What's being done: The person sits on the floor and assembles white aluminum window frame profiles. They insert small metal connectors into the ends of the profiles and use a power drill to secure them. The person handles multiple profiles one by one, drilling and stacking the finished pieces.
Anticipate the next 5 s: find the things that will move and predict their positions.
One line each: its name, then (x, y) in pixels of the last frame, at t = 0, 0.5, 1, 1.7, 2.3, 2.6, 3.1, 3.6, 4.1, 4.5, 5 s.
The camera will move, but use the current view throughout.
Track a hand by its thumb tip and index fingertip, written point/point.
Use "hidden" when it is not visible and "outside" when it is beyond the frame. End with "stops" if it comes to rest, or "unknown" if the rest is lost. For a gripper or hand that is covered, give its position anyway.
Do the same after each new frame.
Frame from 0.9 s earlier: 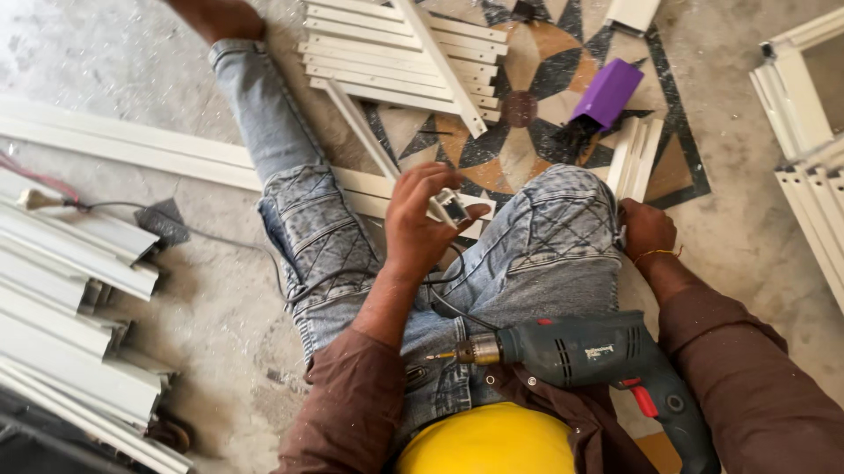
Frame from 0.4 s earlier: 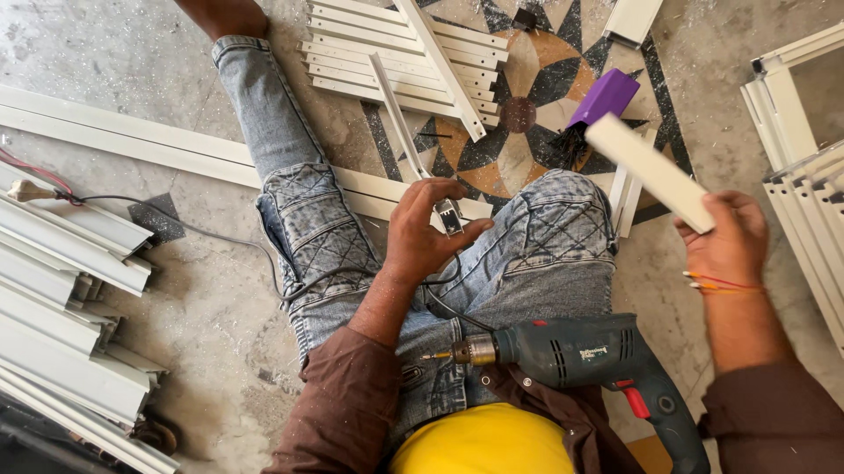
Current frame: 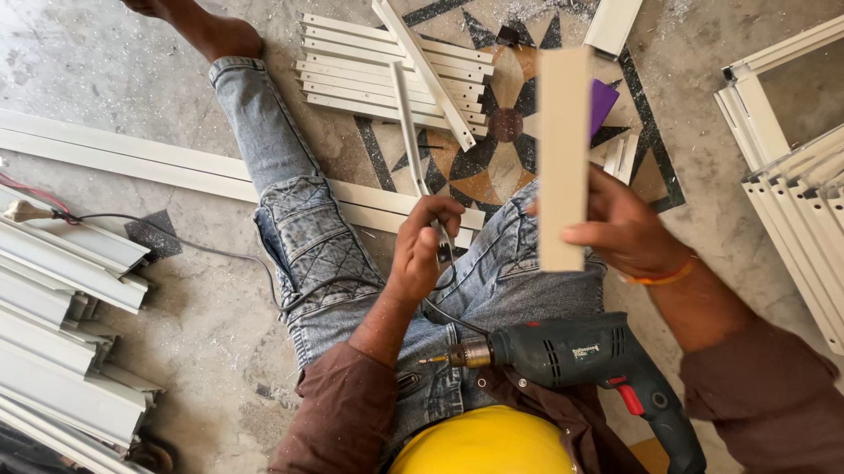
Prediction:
L-shaped white aluminum frame section: (422, 188) (421, 159) (427, 181) (417, 223) (421, 278) (425, 284) (436, 300) (466, 330) (463, 333) (471, 340) (475, 345)
short white aluminum profile: (563, 158) (386, 148) (334, 139) (325, 119) (306, 169) (313, 175) (337, 186) (366, 204) (363, 204) (350, 205) (349, 228)
small dark screw: hidden hidden hidden (480, 303) (426, 331) (426, 333) (439, 330) (475, 353) (474, 352) (480, 358) (488, 365)
left hand: (438, 231)/(460, 210) (457, 230)/(440, 185) (386, 188)/(409, 180) (366, 162)/(382, 151) (337, 189)/(366, 193) (346, 198)/(373, 199) (379, 225)/(403, 225) (408, 252)/(434, 247) (412, 259)/(439, 258) (413, 272)/(433, 263) (376, 278)/(428, 266)
right hand: (568, 236)/(545, 167) (438, 226)/(431, 188) (618, 429)/(607, 432) (498, 308)/(500, 288) (442, 345)/(437, 335) (442, 350)/(437, 340) (455, 350)/(450, 340) (482, 366)/(483, 350) (484, 365)/(484, 348) (484, 359)/(497, 353) (477, 367)/(498, 321)

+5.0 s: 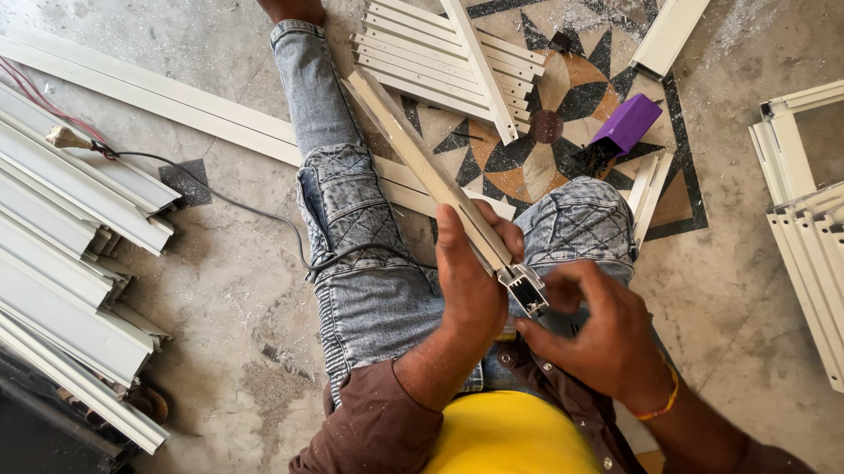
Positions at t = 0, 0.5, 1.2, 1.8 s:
L-shaped white aluminum frame section: (527, 294) (530, 286) (531, 280) (481, 213)
short white aluminum profile: (425, 165) (426, 165) (435, 157) (349, 104)
small dark screw: (538, 313) (545, 309) (543, 303) (467, 254)
left hand: (444, 214)/(489, 217) (468, 204)/(481, 203) (472, 198)/(489, 201) (375, 150)/(415, 152)
right hand: (520, 321)/(548, 279) (498, 284)/(504, 232) (490, 263)/(504, 224) (665, 381)/(632, 382)

